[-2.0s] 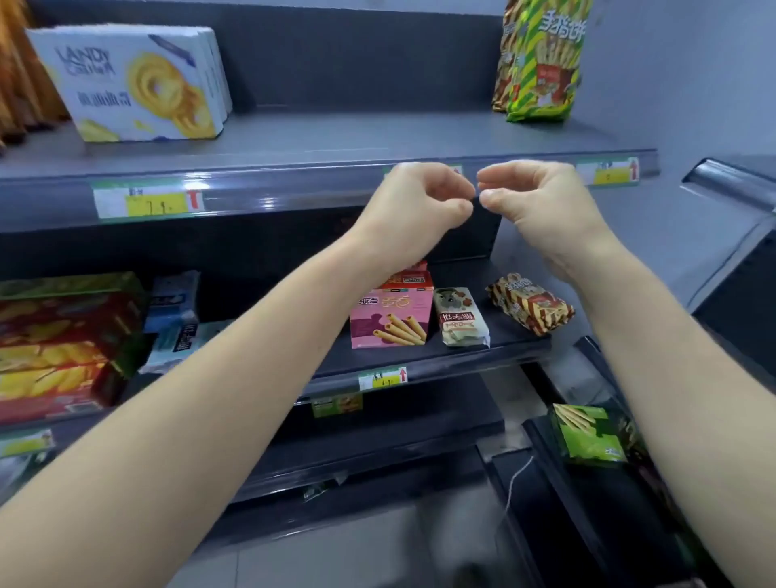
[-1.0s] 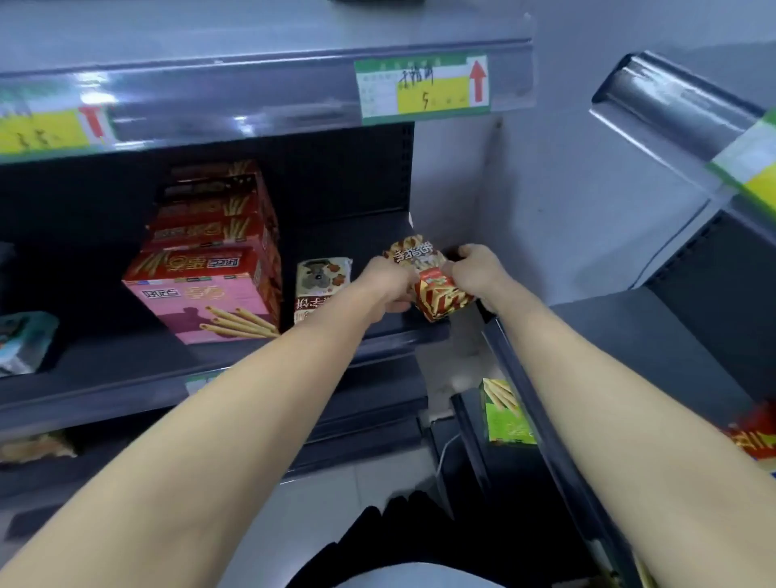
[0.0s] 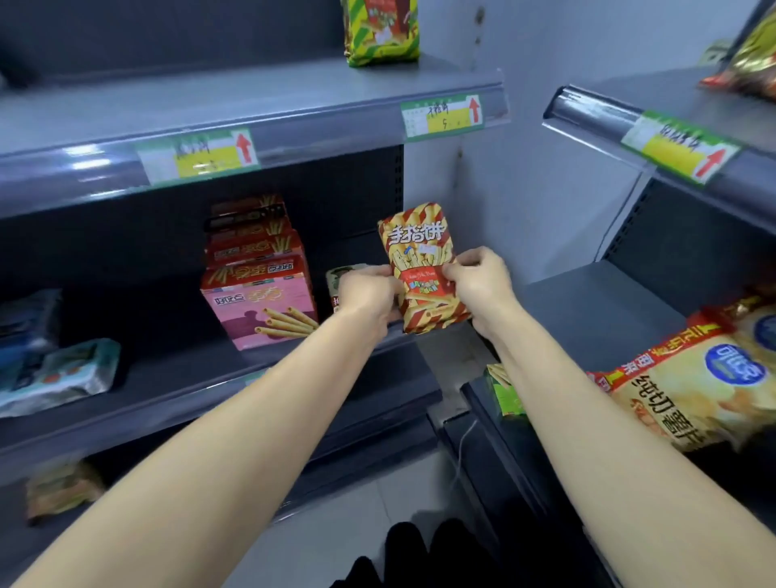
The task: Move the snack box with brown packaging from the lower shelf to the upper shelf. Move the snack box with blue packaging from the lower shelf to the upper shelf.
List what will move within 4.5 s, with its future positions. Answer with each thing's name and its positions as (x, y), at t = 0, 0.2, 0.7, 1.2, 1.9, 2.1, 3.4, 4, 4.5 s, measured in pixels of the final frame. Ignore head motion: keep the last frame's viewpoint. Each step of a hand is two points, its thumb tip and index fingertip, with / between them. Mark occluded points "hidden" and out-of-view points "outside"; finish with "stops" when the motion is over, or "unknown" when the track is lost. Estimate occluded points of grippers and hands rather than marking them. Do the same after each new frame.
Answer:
brown striped finger biscuit pack: (423, 268) (419, 276) (420, 82) outside outside outside hidden hidden hidden
left hand: (403, 289)/(399, 272) (394, 287)/(389, 273) (392, 129)/(389, 103) outside (387, 7)/outside outside outside outside outside
right hand: (445, 262)/(455, 256) (445, 267)/(457, 264) (470, 103)/(496, 90) outside (430, 2)/outside outside outside outside outside

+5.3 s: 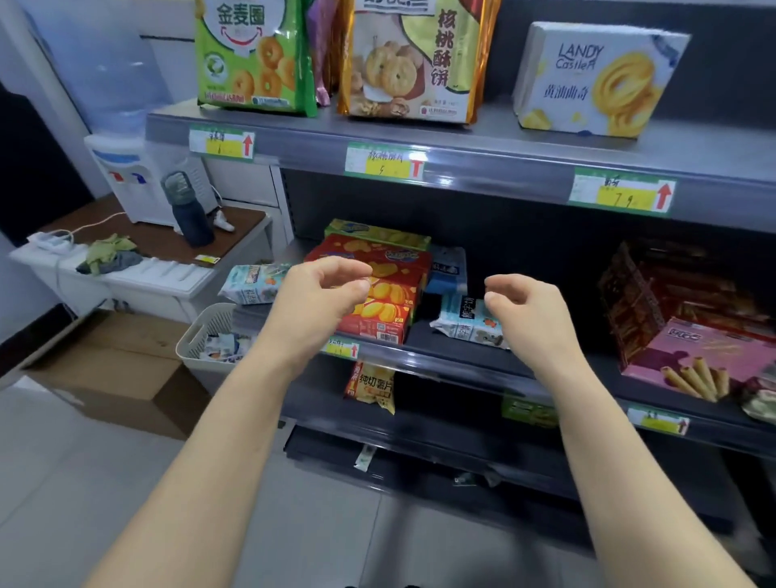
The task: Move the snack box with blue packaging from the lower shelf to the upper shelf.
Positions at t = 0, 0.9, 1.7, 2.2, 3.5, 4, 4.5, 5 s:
teal bear biscuit pack: (470, 321) (470, 321) (470, 321) (478, 319) (554, 341) (766, 309) outside outside
left hand: (367, 284)/(378, 271) (449, 329)/(456, 318) (442, 317)/(450, 313) (465, 324)/(470, 321) (557, 356)/(571, 340) outside outside outside
right hand: (492, 290)/(482, 274) (488, 320)/(478, 306) (512, 335)/(510, 328) (509, 314)/(510, 307) (598, 357)/(608, 353) outside outside outside

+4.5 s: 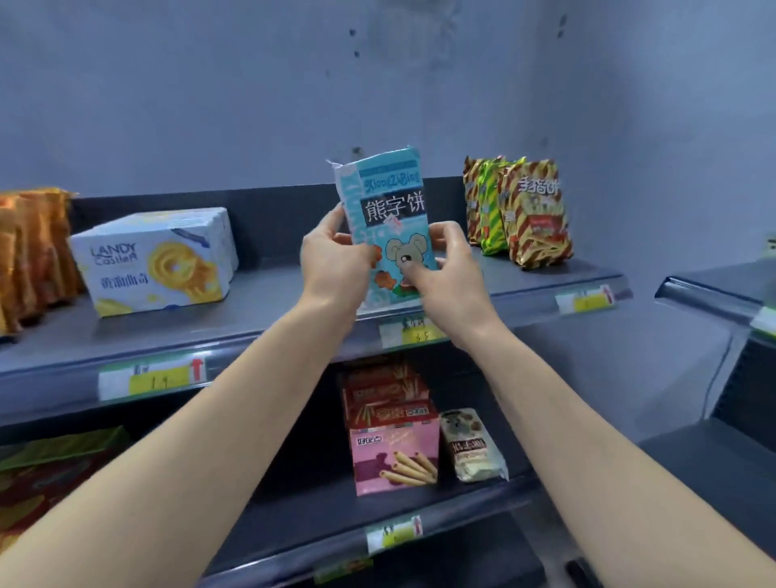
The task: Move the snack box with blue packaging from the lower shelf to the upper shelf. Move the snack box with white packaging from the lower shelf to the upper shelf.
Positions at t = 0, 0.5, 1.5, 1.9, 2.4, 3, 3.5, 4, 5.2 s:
teal bear biscuit pack: (388, 227) (394, 179) (363, 215) (364, 214) (368, 213) (368, 233) stops
white bear biscuit pack: (472, 445) (472, 445) (472, 445) (472, 445) (472, 445) (472, 445) (472, 445) (471, 440) (516, 471)
left hand: (375, 252)/(377, 204) (385, 198)/(395, 162) (351, 227)/(359, 201) (353, 233)/(361, 201) (347, 206)/(350, 191) (433, 343)/(451, 323) (458, 447)/(467, 439) (466, 455)/(473, 454) (494, 433)/(505, 438)
right hand: (404, 255)/(417, 232) (412, 194)/(410, 181) (379, 235)/(365, 215) (381, 241)/(370, 207) (389, 200)/(383, 191) (449, 307)/(436, 299) (499, 428)/(491, 430) (492, 453)/(500, 455) (524, 432)/(537, 411)

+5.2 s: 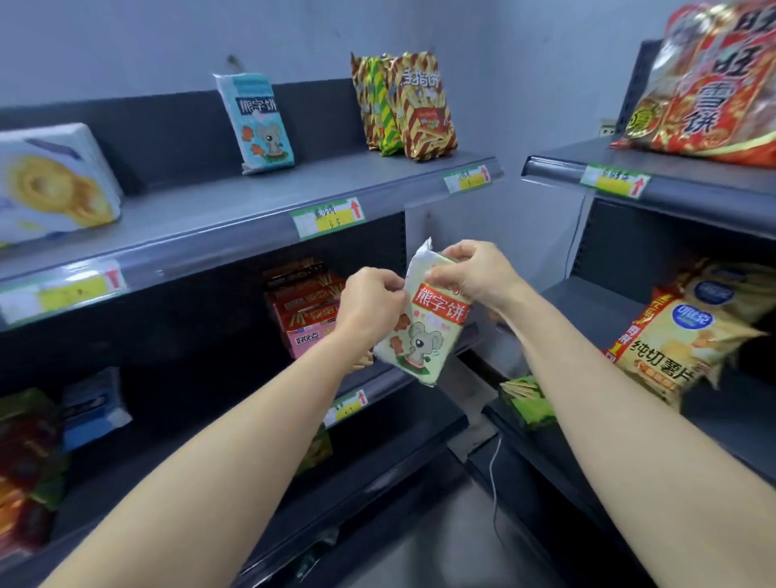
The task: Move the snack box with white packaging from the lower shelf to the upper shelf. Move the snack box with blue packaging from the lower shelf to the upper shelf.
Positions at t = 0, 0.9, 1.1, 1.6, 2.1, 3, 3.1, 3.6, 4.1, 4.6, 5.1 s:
white bear biscuit pack: (426, 315) (272, 85) (266, 106) (268, 122) (271, 114) (156, 163) stops
blue bear biscuit pack: (93, 407) (93, 407) (93, 407) (93, 407) (93, 407) (93, 407) (93, 407) (93, 407) (89, 402) (100, 399) (145, 414)
left hand: (404, 286)/(413, 289) (254, 89)/(254, 67) (257, 137)/(248, 93) (262, 153)/(253, 108) (257, 139)/(252, 118) (40, 467)/(53, 437) (28, 488)/(40, 458) (63, 447)/(59, 440) (84, 433)/(85, 422) (98, 435)/(98, 424) (111, 423)/(119, 419)
right hand: (426, 278)/(434, 262) (287, 94)/(278, 70) (298, 125)/(266, 89) (300, 156)/(279, 107) (300, 122)/(292, 106) (74, 419)/(62, 404) (70, 435)/(59, 421) (108, 415)/(108, 403) (96, 417)/(93, 408) (98, 411)/(93, 408) (169, 386)/(194, 380)

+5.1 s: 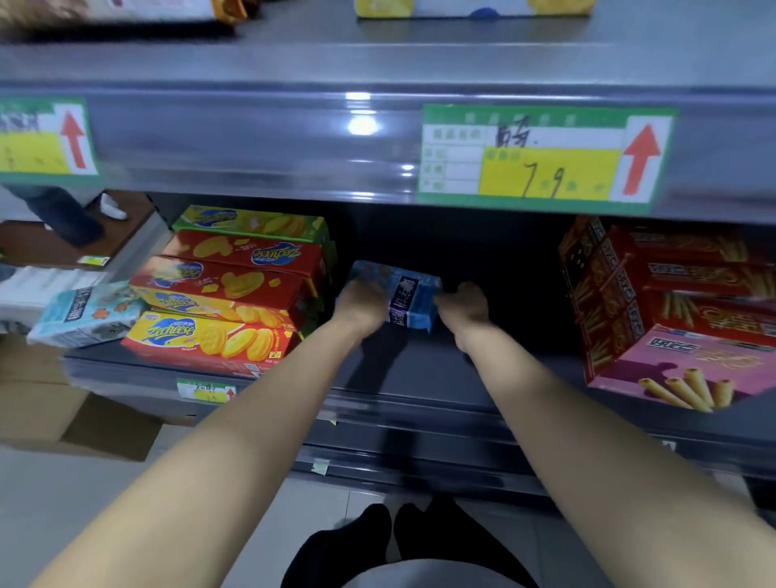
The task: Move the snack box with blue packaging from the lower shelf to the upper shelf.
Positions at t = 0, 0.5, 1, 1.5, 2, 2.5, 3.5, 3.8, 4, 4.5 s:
blue bear biscuit pack: (395, 293) (405, 299) (427, 320) (399, 347) (508, 486) hidden outside hidden hidden hidden
left hand: (376, 300)/(380, 294) (380, 310)/(369, 305) (408, 327)/(380, 317) (381, 367)/(378, 344) (469, 518)/(492, 511) unknown
right hand: (436, 286)/(456, 288) (437, 325)/(437, 319) (429, 339)/(427, 340) (402, 377)/(400, 348) (499, 498)/(520, 425) unknown

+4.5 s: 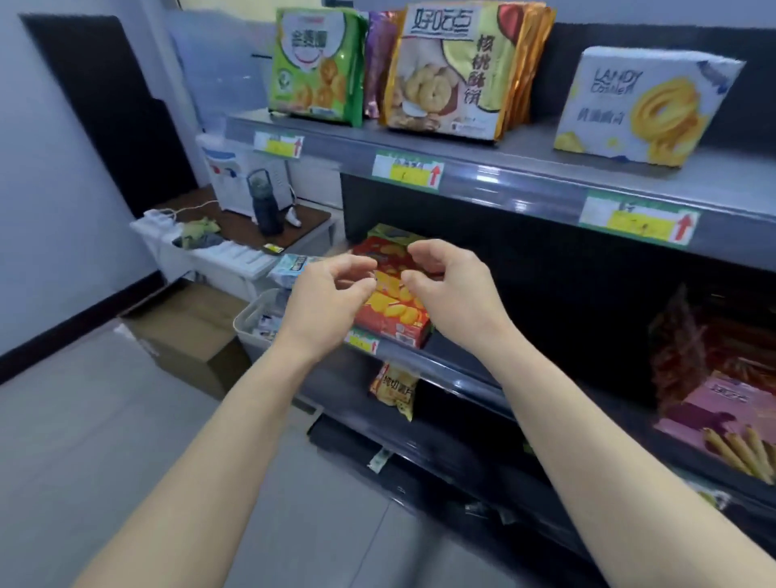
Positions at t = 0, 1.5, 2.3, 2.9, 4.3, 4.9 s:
teal bear biscuit pack: (292, 269) (297, 262) (267, 255) (238, 243) outside outside
left hand: (371, 281)/(382, 265) (288, 270)/(293, 277) (259, 264)/(259, 255) (230, 263)/(219, 234) outside outside
right hand: (405, 269)/(405, 241) (301, 262)/(310, 256) (275, 269)/(280, 258) (256, 257)/(265, 244) outside outside

